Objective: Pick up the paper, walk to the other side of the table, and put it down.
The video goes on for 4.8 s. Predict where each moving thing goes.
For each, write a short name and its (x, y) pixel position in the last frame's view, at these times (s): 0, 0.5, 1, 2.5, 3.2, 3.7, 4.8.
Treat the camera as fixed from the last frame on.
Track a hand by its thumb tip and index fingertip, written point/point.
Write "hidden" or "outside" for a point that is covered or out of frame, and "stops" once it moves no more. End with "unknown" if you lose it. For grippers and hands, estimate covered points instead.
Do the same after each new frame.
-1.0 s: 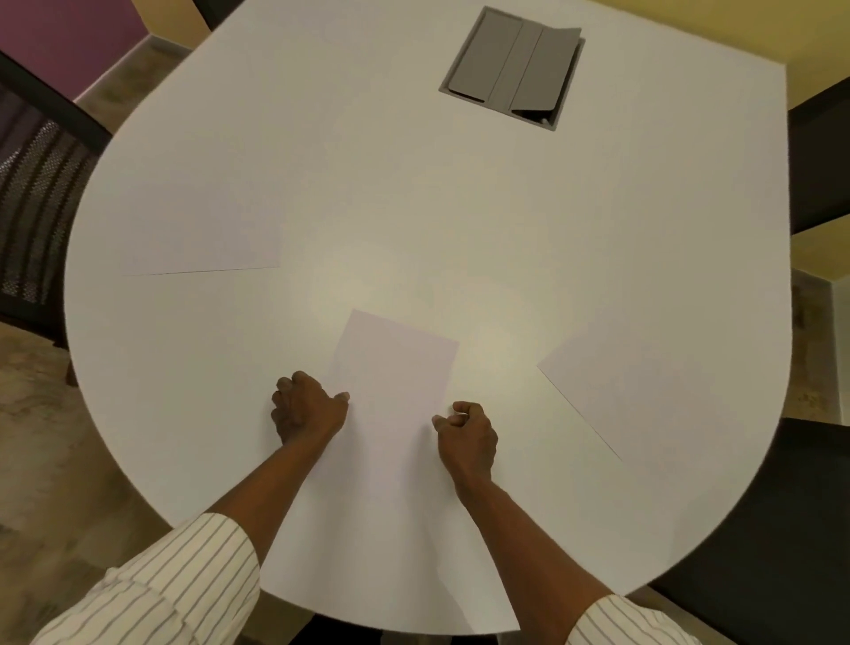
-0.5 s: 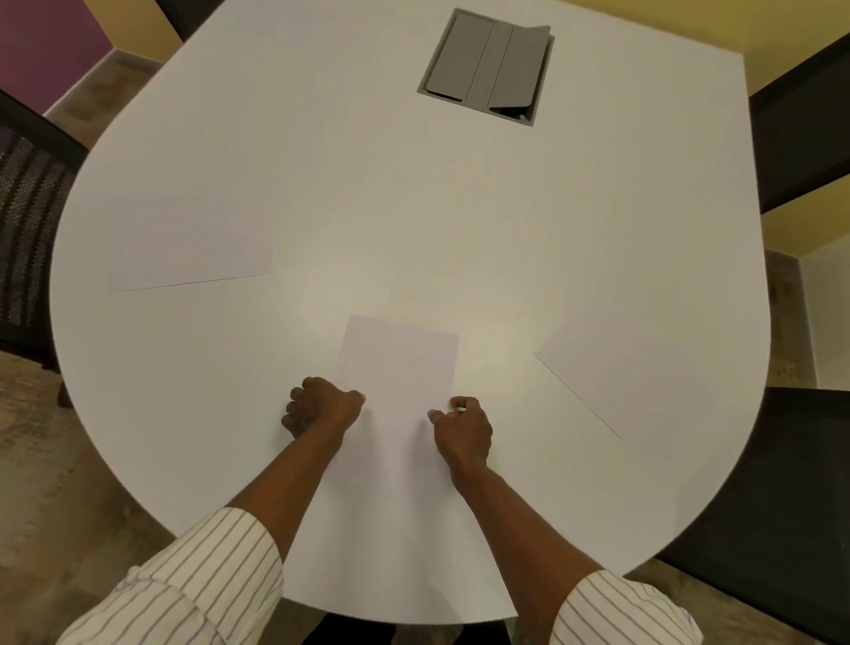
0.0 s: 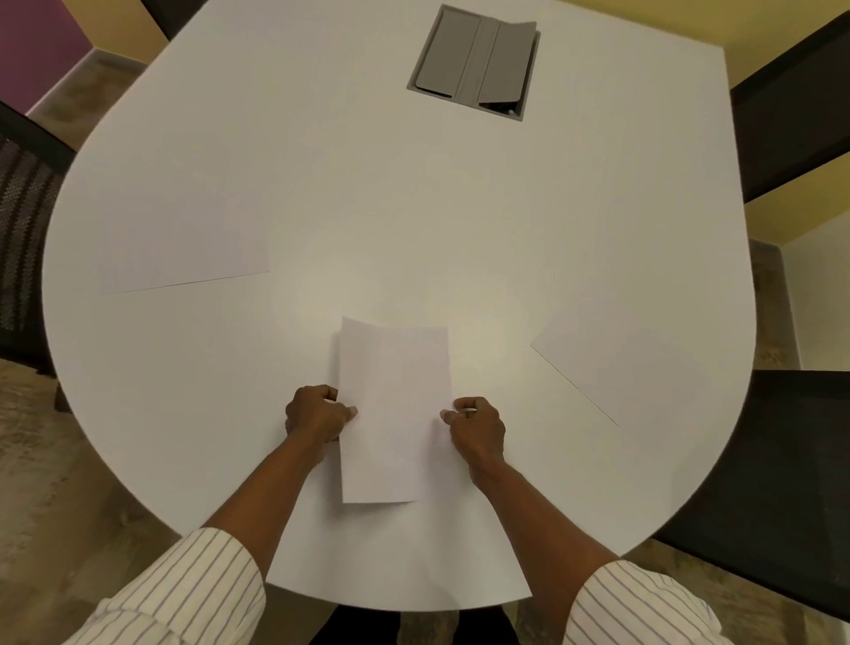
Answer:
white sheet of paper: (396, 412) (424, 451) (572, 571) outside outside outside outside
left hand: (356, 411)/(343, 402) (378, 456)/(373, 435) (522, 536)/(518, 538) outside outside outside outside
right hand: (445, 412)/(455, 406) (481, 459)/(487, 455) (637, 616)/(639, 619) outside outside outside outside

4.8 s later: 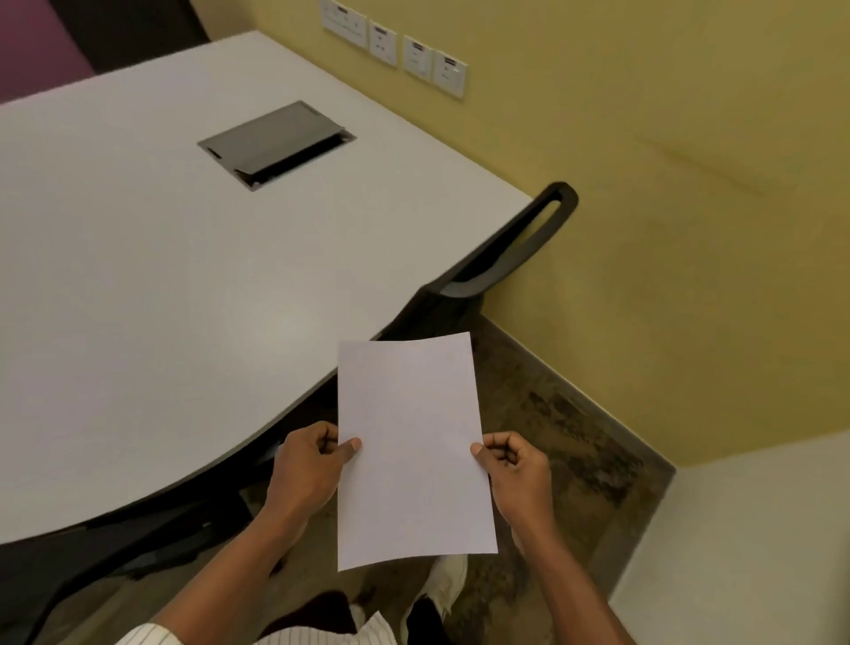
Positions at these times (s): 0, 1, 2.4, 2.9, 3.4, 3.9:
white sheet of paper: (412, 448) (317, 287) (389, 219) (391, 225) stops
left hand: (359, 436)/(353, 446) (285, 288)/(280, 300) (363, 233)/(361, 242) (366, 238)/(357, 250) (368, 236)/(349, 252) (368, 234)/(350, 252)
right hand: (477, 447)/(479, 449) (347, 259)/(352, 257) (416, 207)/(420, 206) stops

